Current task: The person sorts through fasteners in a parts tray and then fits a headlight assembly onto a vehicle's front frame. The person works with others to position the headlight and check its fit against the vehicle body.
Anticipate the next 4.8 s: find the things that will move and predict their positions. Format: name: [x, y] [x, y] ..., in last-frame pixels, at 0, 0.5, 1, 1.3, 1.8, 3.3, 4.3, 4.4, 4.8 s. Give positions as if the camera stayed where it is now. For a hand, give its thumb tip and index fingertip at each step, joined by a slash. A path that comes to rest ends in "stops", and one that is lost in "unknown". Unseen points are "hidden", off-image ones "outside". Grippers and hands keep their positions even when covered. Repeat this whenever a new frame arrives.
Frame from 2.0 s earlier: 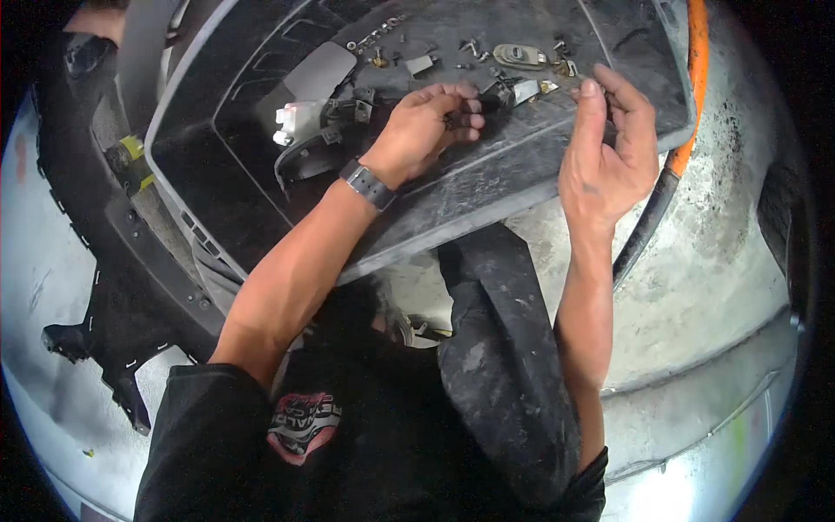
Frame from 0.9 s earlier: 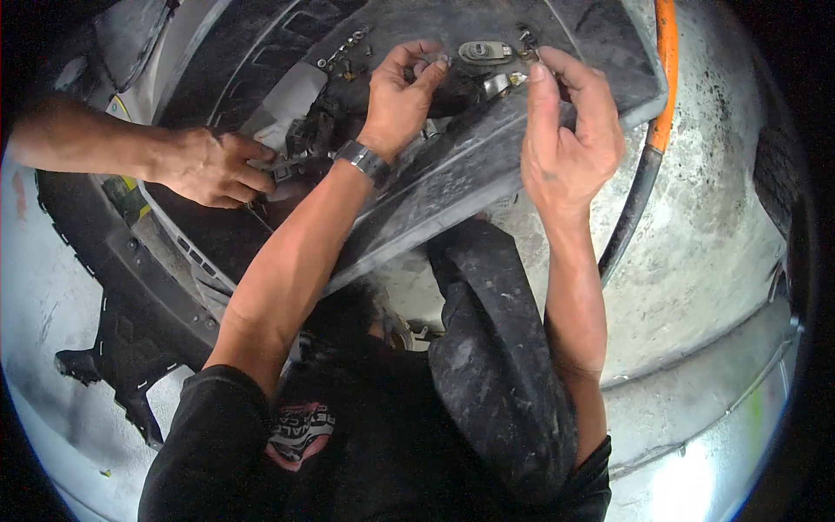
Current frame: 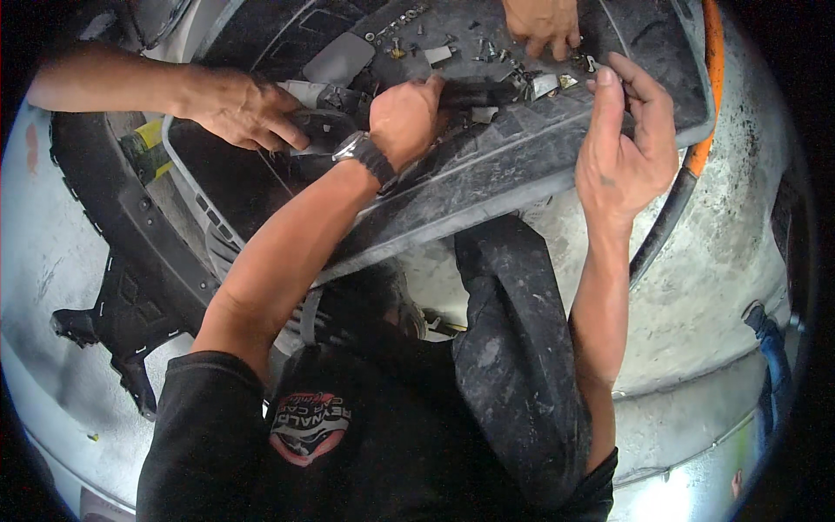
long black plastic piece: [472, 94] [413, 134] [382, 162] hidden hidden hidden hidden hidden hidden
left hand: [442, 110]/[431, 85] [388, 163]/[369, 140] [347, 160]/[344, 158] [421, 151]/[410, 145] [470, 93]/[444, 100] [443, 137]/[425, 140] [402, 89]/[417, 112] [405, 108]/[423, 122] [417, 113]/[443, 118]
right hand: [606, 69]/[614, 59] [607, 68]/[619, 55] [613, 69]/[619, 56] [616, 68]/[622, 56] [610, 65]/[617, 55] [597, 58]/[608, 44] [763, 180]/[761, 173] [763, 179]/[759, 171] [750, 172]/[745, 162]

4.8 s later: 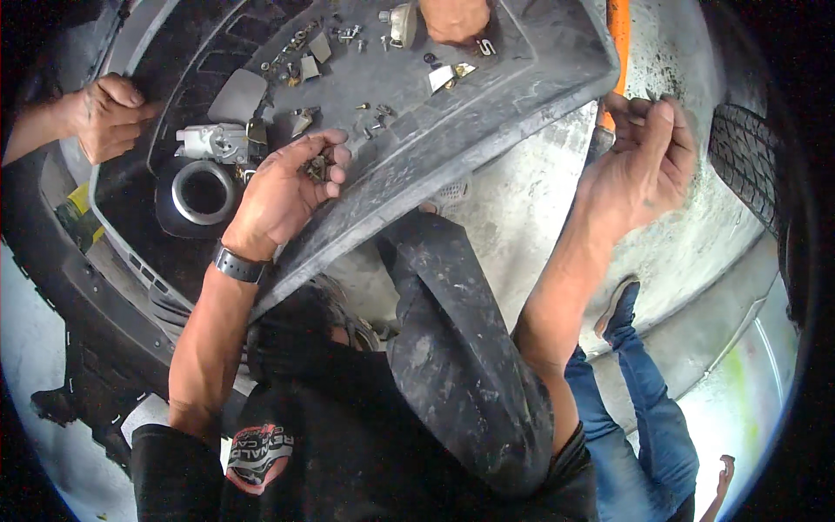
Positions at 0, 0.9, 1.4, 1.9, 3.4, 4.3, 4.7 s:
handful of metal bolts and screws: [318, 166] [336, 179] [329, 166] [356, 122] [374, 96] [394, 95] [405, 94]
left hand: [314, 135]/[341, 134] [339, 142]/[363, 144] [310, 122]/[357, 145] [271, 73]/[381, 67] [260, 47]/[415, 41] [255, 42]/[438, 42] [241, 40]/[443, 38]
right hand: [668, 112]/[662, 104] [603, 91]/[601, 81] [585, 81]/[588, 71] [559, 77]/[563, 62] [419, 119]/[424, 93] [475, 104]/[478, 89] [445, 111]/[454, 91]

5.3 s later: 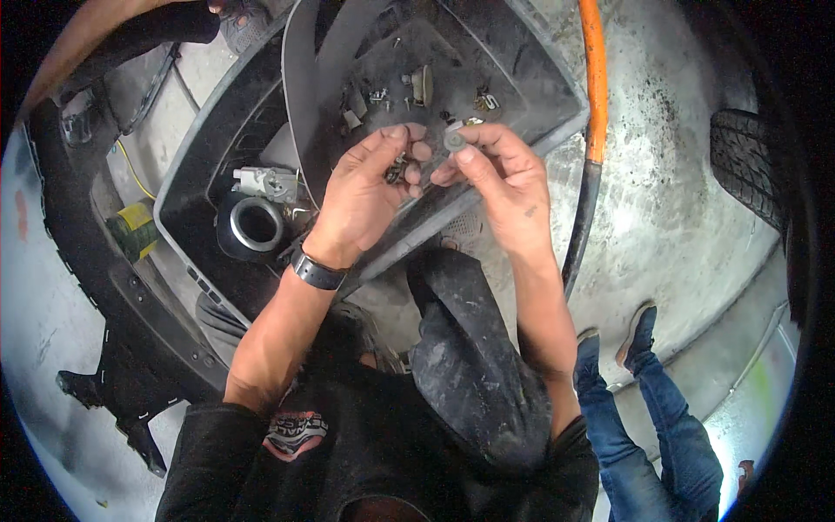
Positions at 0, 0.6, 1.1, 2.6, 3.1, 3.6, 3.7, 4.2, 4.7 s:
handful of metal bolts and screws: [398, 167] [388, 199] hidden hidden hidden hidden hidden hidden hidden
bolt with round washer: [454, 140] [424, 153] [421, 152] hidden hidden hidden hidden hidden hidden
left hand: [394, 127]/[420, 127] [388, 150]/[416, 158] [386, 149]/[399, 140] unknown
right hand: [462, 148]/[451, 138] [439, 159]/[437, 146] [438, 156]/[435, 146] [456, 107]/[461, 99] [458, 45]/[454, 46] [253, 82]/[270, 68] [289, 78]/[305, 65] [264, 204]/[262, 184] [251, 244]/[248, 225]

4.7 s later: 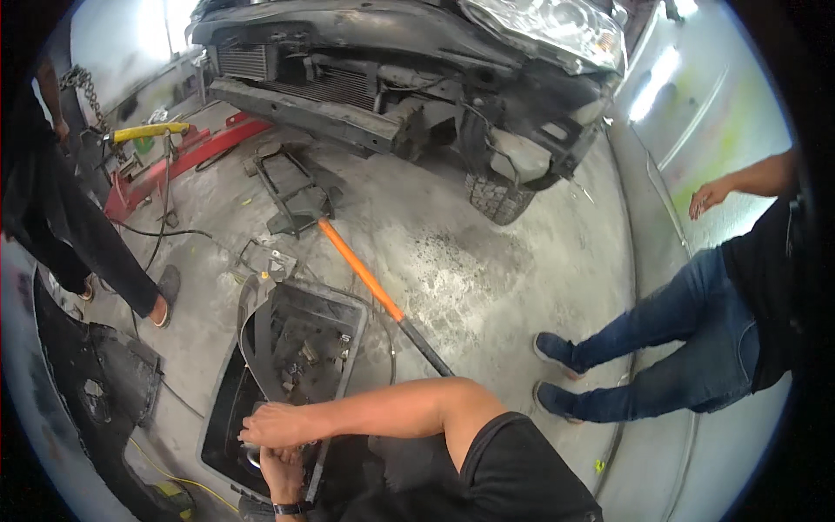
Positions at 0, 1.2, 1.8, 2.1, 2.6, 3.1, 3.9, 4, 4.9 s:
left hand: [263, 444]/[272, 438] [252, 496]/[267, 492] outside outside [240, 387]/[253, 374] [145, 390]/[147, 365] outside outside [96, 477]/[115, 476]
right hand: [264, 441]/[259, 433] [344, 432]/[342, 424] outside outside [356, 411]/[354, 405] [327, 400]/[328, 395] [440, 365]/[449, 363] [430, 356]/[437, 354] [96, 487]/[97, 469]

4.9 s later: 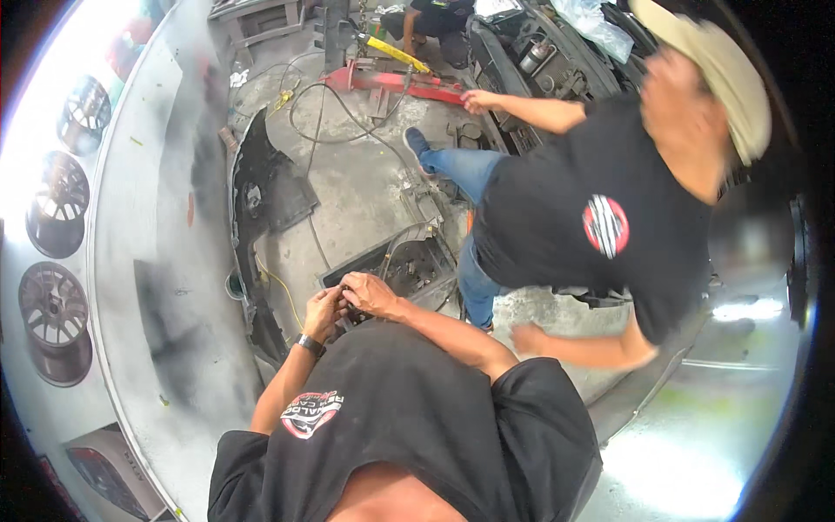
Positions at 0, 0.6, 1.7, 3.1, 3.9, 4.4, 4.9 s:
dark-framed eyeglasses: hidden hidden hidden [517, 359] [417, 204] [363, 146] [362, 104]
right hand: [345, 292]/[344, 285] [454, 342]/[459, 339] [457, 330]/[460, 327] [491, 360]/[487, 363] [436, 297]/[444, 289] [385, 143]/[385, 144] [371, 107]/[372, 104]

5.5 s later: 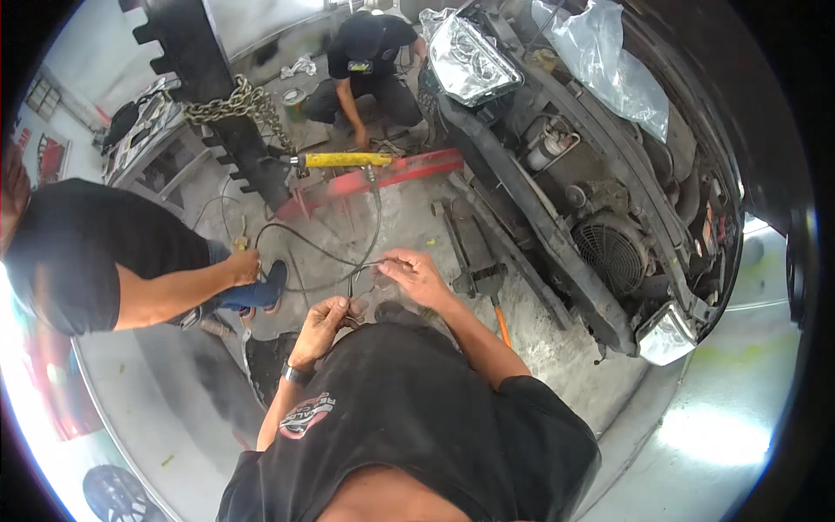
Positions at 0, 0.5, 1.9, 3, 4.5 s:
dark-framed eyeglasses: [365, 282] [404, 242] [443, 272] [470, 283] hidden
left hand: [341, 300]/[357, 307] [392, 252]/[400, 266] [398, 262]/[418, 250] [355, 301]/[371, 304] [378, 258]/[370, 258]
right hand: [381, 264]/[376, 264] [419, 209]/[409, 208] [453, 371]/[434, 340] [497, 360]/[494, 347] [578, 184]/[588, 185]

